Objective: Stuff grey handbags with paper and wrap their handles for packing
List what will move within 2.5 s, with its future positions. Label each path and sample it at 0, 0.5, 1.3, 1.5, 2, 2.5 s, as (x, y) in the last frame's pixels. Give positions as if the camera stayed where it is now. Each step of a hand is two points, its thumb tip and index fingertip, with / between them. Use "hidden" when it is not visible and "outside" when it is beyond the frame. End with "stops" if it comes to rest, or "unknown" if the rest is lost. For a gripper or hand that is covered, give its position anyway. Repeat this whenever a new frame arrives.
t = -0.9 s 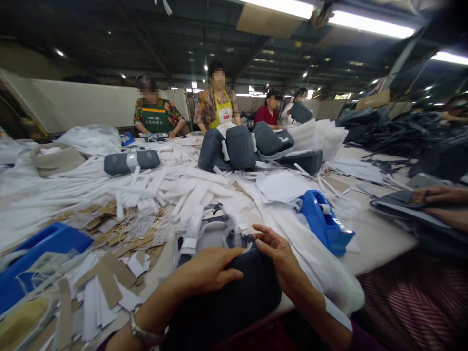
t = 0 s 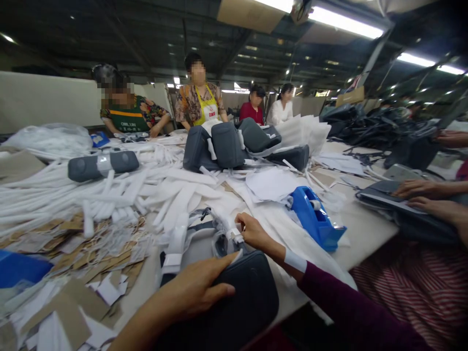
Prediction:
grey handbag with white-wrapped handles: (219, 291) (220, 291) (214, 297) (214, 296) (208, 307) (209, 307)
left hand: (235, 293)/(248, 260) (235, 291)/(247, 262) (227, 283)/(243, 259) (227, 290)/(243, 257) (223, 300)/(242, 262) (169, 298)/(163, 271)
right hand: (234, 235)/(237, 231) (230, 229)/(231, 232) (245, 230)/(246, 245) (245, 239)/(243, 235) (245, 239)/(240, 232) (239, 242)/(236, 238)

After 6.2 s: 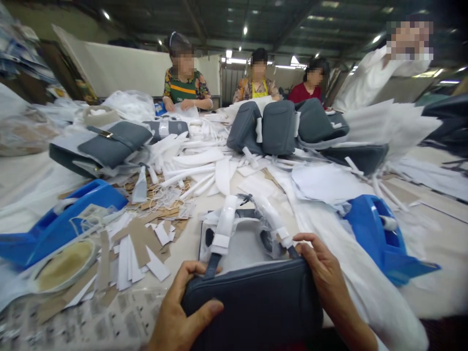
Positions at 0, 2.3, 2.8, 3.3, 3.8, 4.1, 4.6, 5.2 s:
grey handbag with white-wrapped handles: (252, 292) (210, 292) (192, 297) (238, 276) (243, 283) (246, 282) (250, 280) (252, 279)
left hand: (221, 295)/(203, 277) (187, 305)/(184, 283) (178, 308)/(190, 284) (187, 286)/(188, 260) (187, 268)/(194, 265) (202, 267)/(200, 259) (201, 273)/(204, 268) (207, 263)/(205, 259)

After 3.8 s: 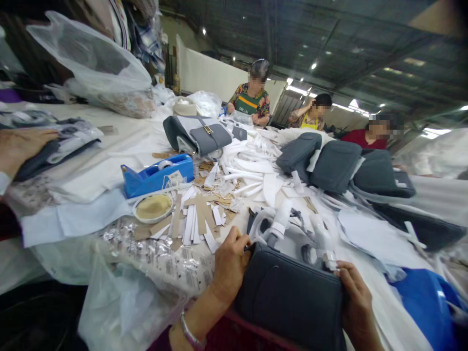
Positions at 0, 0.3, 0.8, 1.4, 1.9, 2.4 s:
grey handbag with white-wrapped handles: (291, 288) (297, 287) (301, 288) (302, 288) (307, 294) (302, 293)
left hand: (246, 250)/(253, 250) (267, 255)/(266, 248) (265, 260)/(260, 258) (265, 254)/(256, 251) (276, 253)/(263, 241) (284, 228)/(277, 217)
right hand: (340, 268)/(337, 267) (343, 269)/(338, 268) (340, 270)/(339, 268) (337, 268)/(336, 260) (291, 264)/(293, 263) (290, 266)/(293, 264)

